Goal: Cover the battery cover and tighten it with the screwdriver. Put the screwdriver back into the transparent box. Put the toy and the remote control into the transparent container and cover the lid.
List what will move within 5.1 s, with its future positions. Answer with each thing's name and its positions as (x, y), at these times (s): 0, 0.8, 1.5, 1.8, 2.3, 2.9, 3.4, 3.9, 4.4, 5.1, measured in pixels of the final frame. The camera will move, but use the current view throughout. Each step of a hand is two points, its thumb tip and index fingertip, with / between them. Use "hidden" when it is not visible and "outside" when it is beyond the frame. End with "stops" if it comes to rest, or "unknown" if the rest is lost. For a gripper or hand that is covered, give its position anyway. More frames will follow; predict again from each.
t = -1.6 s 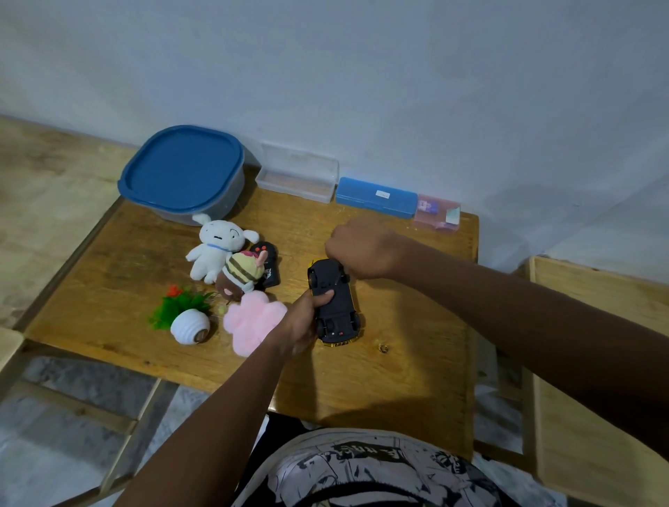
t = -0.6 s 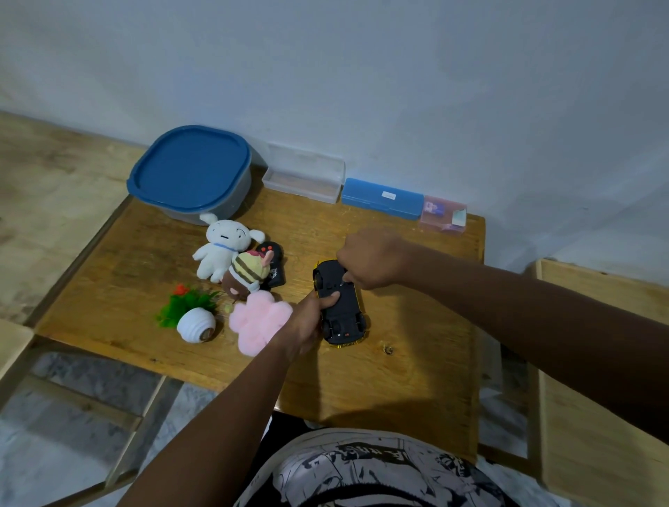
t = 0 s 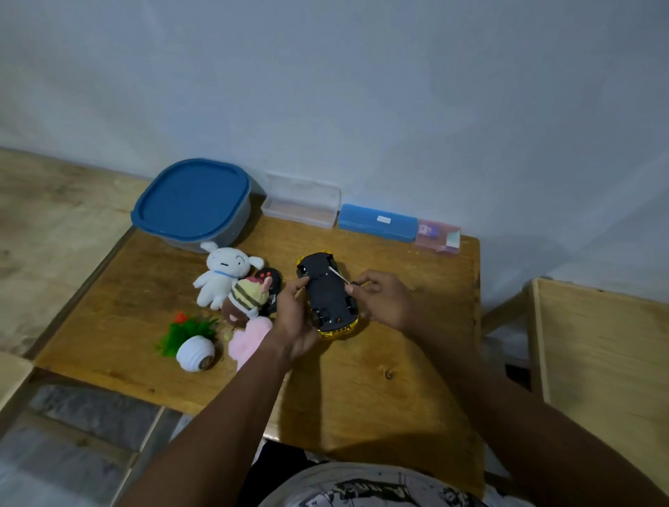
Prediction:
gold toy car: (327, 295) (333, 268) (330, 275) stops
small black-handled screwdriver: (349, 282) (366, 285) (364, 251) (320, 209) (307, 210) hidden hidden hidden hidden hidden
small transparent hinged box: (301, 203) (301, 203) (301, 203) (305, 203) (302, 208) (311, 214) (316, 213) (310, 206) (300, 206) (300, 206)
blue container lid: (192, 199) (192, 199) (192, 199) (192, 199) (192, 199) (192, 199) (192, 199) (192, 199) (203, 201) (213, 207)
left hand: (314, 281)/(335, 282) (344, 260)/(322, 242) (334, 237)/(320, 226) (291, 211)/(284, 173) (279, 211)/(284, 179) (282, 206)/(283, 200) (281, 205)/(282, 208) (274, 197)/(278, 188) (161, 187)/(163, 176) (155, 199)/(138, 198)
right hand: (348, 287)/(351, 290) (359, 287)/(359, 282) (364, 260)/(364, 249) (325, 213)/(324, 208) (314, 209)/(312, 204) (322, 215)/(323, 215) (324, 213)/(326, 216) (306, 224)/(308, 211) (199, 224)/(203, 239) (220, 218)/(222, 221)

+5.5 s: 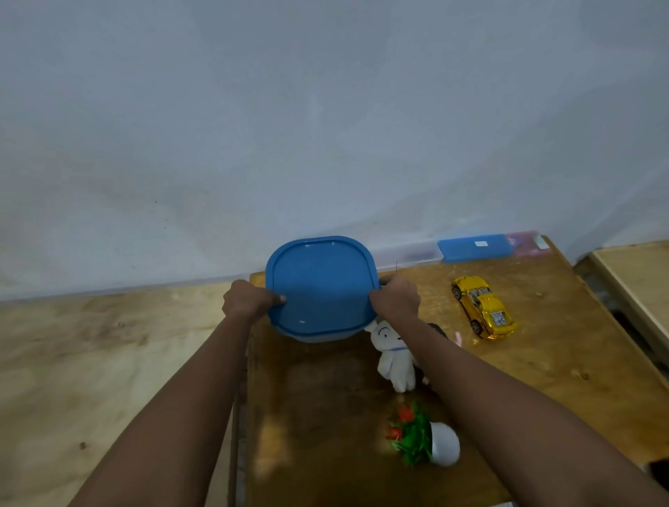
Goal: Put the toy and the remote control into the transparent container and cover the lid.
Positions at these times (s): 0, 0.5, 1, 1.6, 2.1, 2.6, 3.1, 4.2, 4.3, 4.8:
blue container lid: (322, 285) (321, 283) (318, 284) (322, 384) (314, 442) (320, 439) (332, 454) (338, 437) stops
left hand: (288, 299)/(263, 302) (276, 299)/(267, 298) (273, 297)/(260, 303) (269, 431)/(249, 414) (255, 475)/(245, 451) (259, 481)/(255, 454) (314, 482)/(294, 449) (420, 355)/(381, 340) (421, 353)/(383, 341) (426, 355)/(388, 341)
right hand: (377, 294)/(375, 289) (377, 289)/(380, 281) (373, 292)/(383, 284) (388, 398)/(400, 375) (385, 439)/(373, 423) (369, 447)/(375, 440) (405, 459)/(404, 432) (455, 369)/(463, 335) (454, 379)/(459, 337) (447, 371)/(450, 340)

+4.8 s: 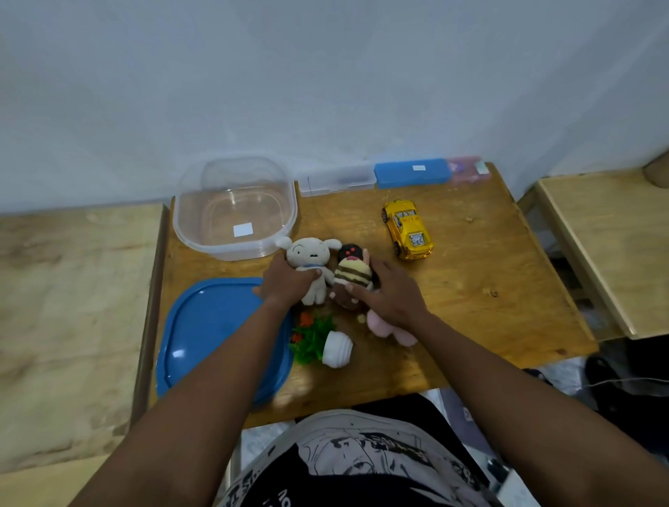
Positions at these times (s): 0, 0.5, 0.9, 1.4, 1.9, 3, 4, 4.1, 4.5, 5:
white dog plush: (310, 268) (312, 268) (311, 266) (313, 208) (223, 206) (213, 210) stops
black remote control: (351, 253) (349, 252) (359, 251) (364, 197) (268, 173) (271, 189) stops
brown striped plush toy: (352, 281) (352, 281) (352, 281) (352, 281) (352, 281) (352, 281) (354, 292) (355, 292) (357, 259) (248, 128)
pink flower plush: (389, 327) (389, 327) (389, 327) (389, 327) (389, 327) (389, 327) (389, 327) (410, 333) (391, 312) (272, 182)
toy plant in white pot: (323, 343) (323, 343) (323, 343) (323, 343) (323, 343) (323, 343) (335, 351) (337, 349) (319, 294) (227, 198)
left hand: (325, 267)/(302, 259) (325, 269)/(298, 257) (317, 269)/(294, 253) (314, 207)/(304, 205) (220, 206)/(195, 190) (252, 218)/(246, 203) (345, 375)/(346, 332) (346, 369)/(344, 332) (343, 302)/(325, 293) (241, 211)/(227, 189)
right hand: (348, 283)/(363, 258) (349, 249)/(356, 257) (347, 257)/(365, 242) (351, 186)/(366, 179) (275, 177)/(275, 177) (297, 203)/(302, 183) (364, 326)/(342, 286) (364, 322)/(346, 287) (361, 286)/(357, 246) (248, 150)/(250, 113)

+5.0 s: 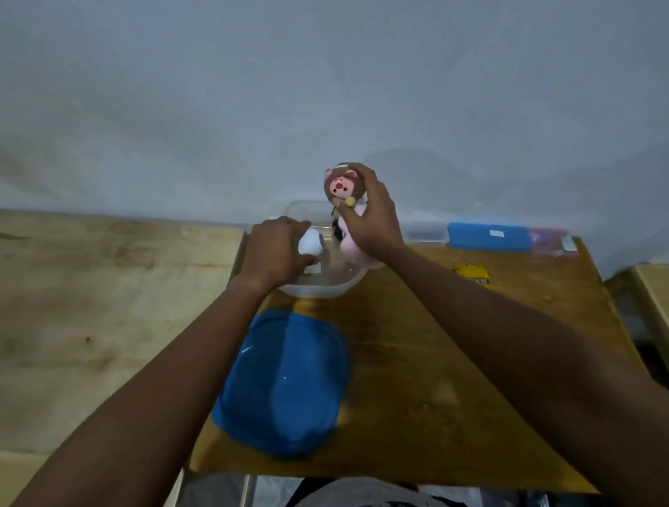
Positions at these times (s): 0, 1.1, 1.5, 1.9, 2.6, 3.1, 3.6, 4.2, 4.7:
blue container lid: (283, 383) (283, 383) (283, 383) (292, 380) (309, 292) (314, 246) (312, 239) stops
brown striped plush toy: (344, 186) (314, 228) (317, 232) (317, 232) hidden hidden hidden hidden hidden
pink flower plush: (356, 238) (338, 273) (338, 259) (338, 259) hidden hidden hidden hidden hidden
toy plant in white pot: (308, 243) (305, 269) (299, 269) (299, 269) hidden hidden hidden hidden hidden
left hand: (320, 258)/(310, 234) (310, 272)/(313, 258) (289, 295)/(279, 270) (271, 360)/(239, 341) (248, 283)/(242, 255) (257, 240)/(264, 231) (260, 231)/(263, 224) (265, 222)/(266, 230) (270, 213)/(276, 227)
right hand: (339, 205)/(348, 172) (315, 248)/(326, 215) (341, 281)/(345, 257) (334, 367)/(355, 347) (368, 281)/(357, 252) (372, 236)/(369, 231) (368, 223)/(370, 216) (365, 225)/(364, 230) (364, 215)/(365, 231)

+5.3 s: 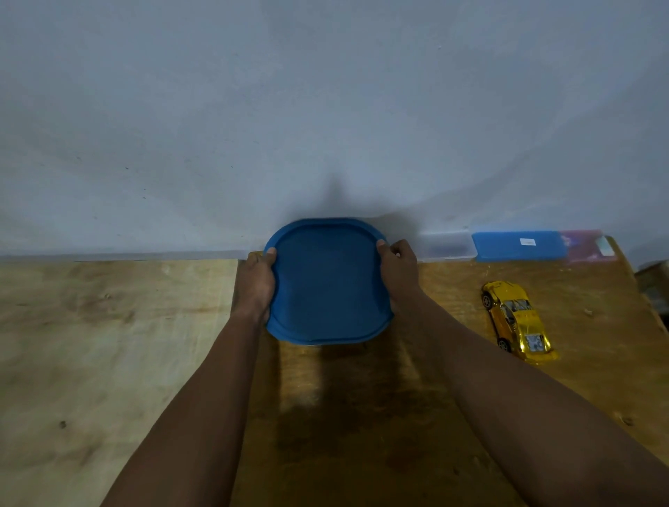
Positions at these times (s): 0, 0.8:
left hand: (270, 248)/(277, 258) (277, 251)/(254, 267)

